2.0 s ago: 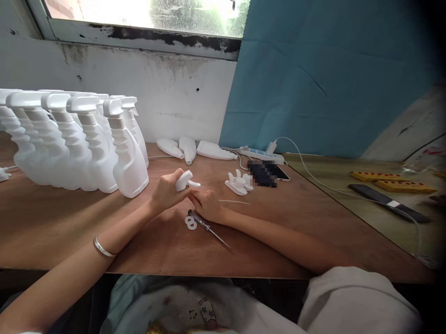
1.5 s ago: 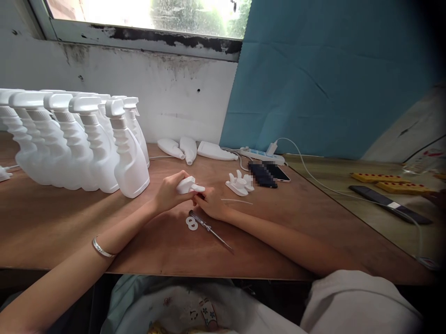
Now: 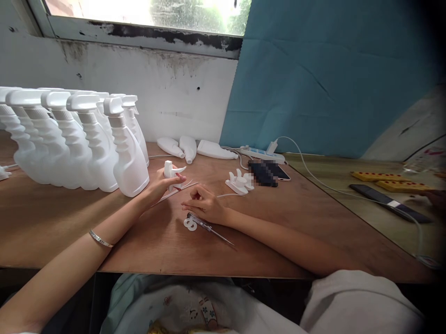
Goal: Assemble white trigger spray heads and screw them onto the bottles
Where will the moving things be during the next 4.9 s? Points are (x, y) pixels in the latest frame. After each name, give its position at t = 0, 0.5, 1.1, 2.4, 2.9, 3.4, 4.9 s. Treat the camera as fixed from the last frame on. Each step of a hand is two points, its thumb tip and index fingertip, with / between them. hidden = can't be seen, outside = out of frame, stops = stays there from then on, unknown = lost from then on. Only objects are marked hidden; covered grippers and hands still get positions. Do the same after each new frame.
white trigger spray head: (171, 171) (171, 176) (169, 175) (179, 187) (180, 193) (181, 194) (184, 192)
thin white dip tube: (224, 195) (226, 196) (186, 197) hidden (154, 193) stops
clear-handled screwdriver: (209, 228) (209, 228) (209, 228) (205, 212) (195, 230) (198, 212) (203, 205)
left hand: (186, 178)/(179, 176) (179, 168)/(177, 174) (176, 167)/(174, 171) (188, 180)/(184, 182) (191, 189)/(191, 188) (192, 190)/(193, 189) (190, 184)/(187, 194)
right hand: (184, 208)/(183, 205) (184, 220)/(182, 214) (188, 222)/(183, 219) (203, 209)/(202, 209) (200, 252)/(195, 253) (206, 233)/(201, 237) (203, 213)/(203, 219)

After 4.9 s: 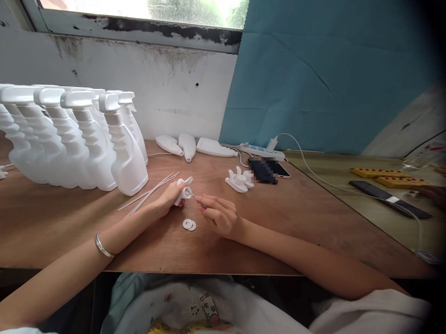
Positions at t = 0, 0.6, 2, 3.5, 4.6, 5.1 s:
white trigger spray head: (183, 190) (181, 190) (187, 201) (202, 188) (223, 189) (224, 185)
clear-handled screwdriver: (202, 203) (207, 193) (206, 199) (225, 208) (254, 210) (248, 213)
white ring gasket: hidden hidden (185, 213) (186, 224) stops
left hand: (189, 182)/(186, 192) (189, 181)/(182, 190) (192, 199)/(189, 200) (198, 188)/(198, 189) (196, 197)/(197, 197) (193, 192)/(195, 192)
right hand: (202, 211)/(203, 217) (212, 196)/(220, 198) (208, 190)/(217, 189) (209, 183)/(214, 186) (225, 194)/(229, 182) (219, 185)/(227, 177)

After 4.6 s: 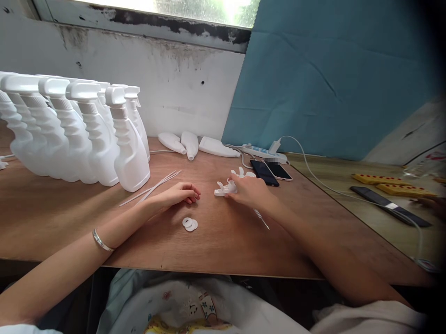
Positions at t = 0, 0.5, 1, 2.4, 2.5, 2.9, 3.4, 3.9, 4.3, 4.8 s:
clear-handled screwdriver: (256, 212) (250, 214) (230, 212) stops
white plastic bottle: (131, 160) (131, 160) (133, 146) (160, 152) (169, 159) (173, 162) stops
white trigger spray head: (116, 97) (116, 97) (117, 97) (135, 93) (154, 102) (171, 106) stops
left hand: (198, 196)/(200, 196) (196, 190)/(197, 191) (150, 150)/(130, 123) (173, 155)/(153, 143) (178, 162)/(162, 150) (181, 165)/(167, 157) stops
right hand: (227, 194)/(232, 182) (222, 185)/(230, 177) (217, 189)/(218, 181) (237, 181)/(242, 176) (237, 181)/(241, 175) (237, 182)/(243, 176) (236, 181)/(240, 170) (237, 182)/(232, 171) (226, 184)/(230, 179) (224, 186)/(231, 179)

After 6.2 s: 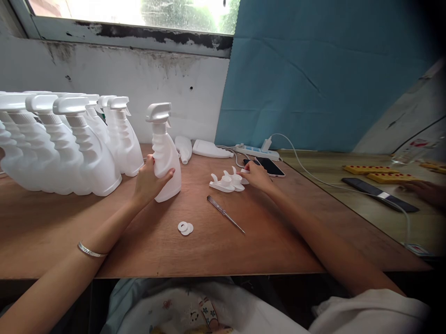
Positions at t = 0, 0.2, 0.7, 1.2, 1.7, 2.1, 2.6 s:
white plastic bottle: (167, 168) (166, 168) (166, 168) (180, 178) (190, 180) (188, 169) (187, 169)
white trigger spray head: (159, 114) (158, 113) (159, 114) (236, 184) (253, 177) (251, 170) (251, 171)
left hand: (173, 170)/(159, 162) (173, 170)/(159, 163) (173, 172)/(160, 162) (182, 183)/(188, 171) (188, 189)/(185, 167) (177, 177)/(161, 153) (170, 168)/(164, 165)
right hand: (238, 172)/(244, 170) (236, 174)/(243, 167) (242, 160)/(244, 162) (209, 191)/(215, 172) (229, 174)/(232, 173) (237, 165)/(239, 167) (237, 164)/(239, 168)

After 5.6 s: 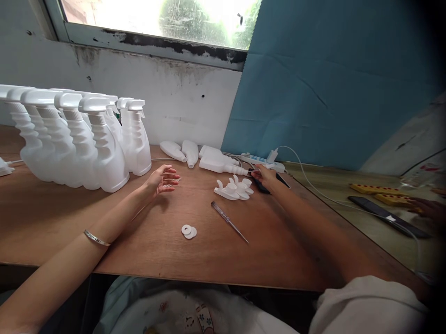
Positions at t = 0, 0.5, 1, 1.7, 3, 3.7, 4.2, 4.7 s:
white trigger spray head: (268, 170) (278, 166) (242, 167) (172, 171) (168, 181) (158, 172) (151, 165) (148, 163)
thin white dip tube: hidden (248, 170) (240, 166) (222, 157) (206, 171) (203, 166) (192, 168) (156, 192)
left hand: (173, 167)/(175, 172) (169, 167)/(172, 170) (168, 168)/(169, 169) (174, 160)/(182, 166) (175, 169)/(173, 179) (162, 156)/(162, 166) (151, 153)/(151, 162) (145, 146)/(155, 155)
right hand: (257, 164)/(258, 165) (266, 160)/(270, 162) unknown

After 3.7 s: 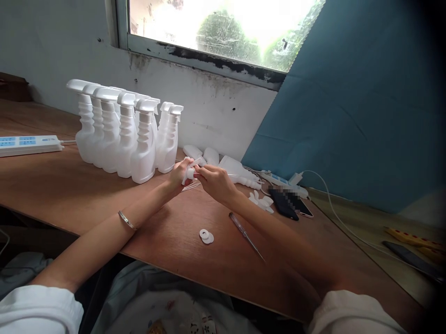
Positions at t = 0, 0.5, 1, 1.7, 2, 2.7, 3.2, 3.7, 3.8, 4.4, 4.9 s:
clear-handled screwdriver: (245, 235) (245, 235) (241, 230) (234, 223) (221, 231) (223, 229) (223, 224) (232, 216) (234, 214) (236, 215) (232, 225)
white trigger spray head: (189, 173) (182, 165) (181, 163) (204, 181) (202, 192) (206, 202) (207, 199) (205, 202) (205, 203) (205, 207) (208, 204)
thin white dip tube: (231, 175) (221, 175) (181, 190) hidden hidden (180, 192) stops
left hand: (194, 159)/(193, 168) (184, 154)/(183, 162) (182, 147)/(188, 156) (207, 179)/(209, 177) (210, 187)/(212, 190) (217, 201)/(211, 202) (215, 192)/(210, 203) (215, 200)/(205, 206) (215, 200)/(205, 206) (216, 207)/(209, 207) (216, 201)/(211, 207)
right hand: (197, 173)/(194, 172) (198, 183)/(188, 181) (170, 207)/(157, 209) (237, 219)/(232, 214) (227, 247)/(219, 242) (229, 239)/(225, 238) (226, 233)/(228, 234) (236, 223)/(241, 222) (239, 221)/(243, 220) (243, 217)/(249, 217) (232, 232)/(238, 231)

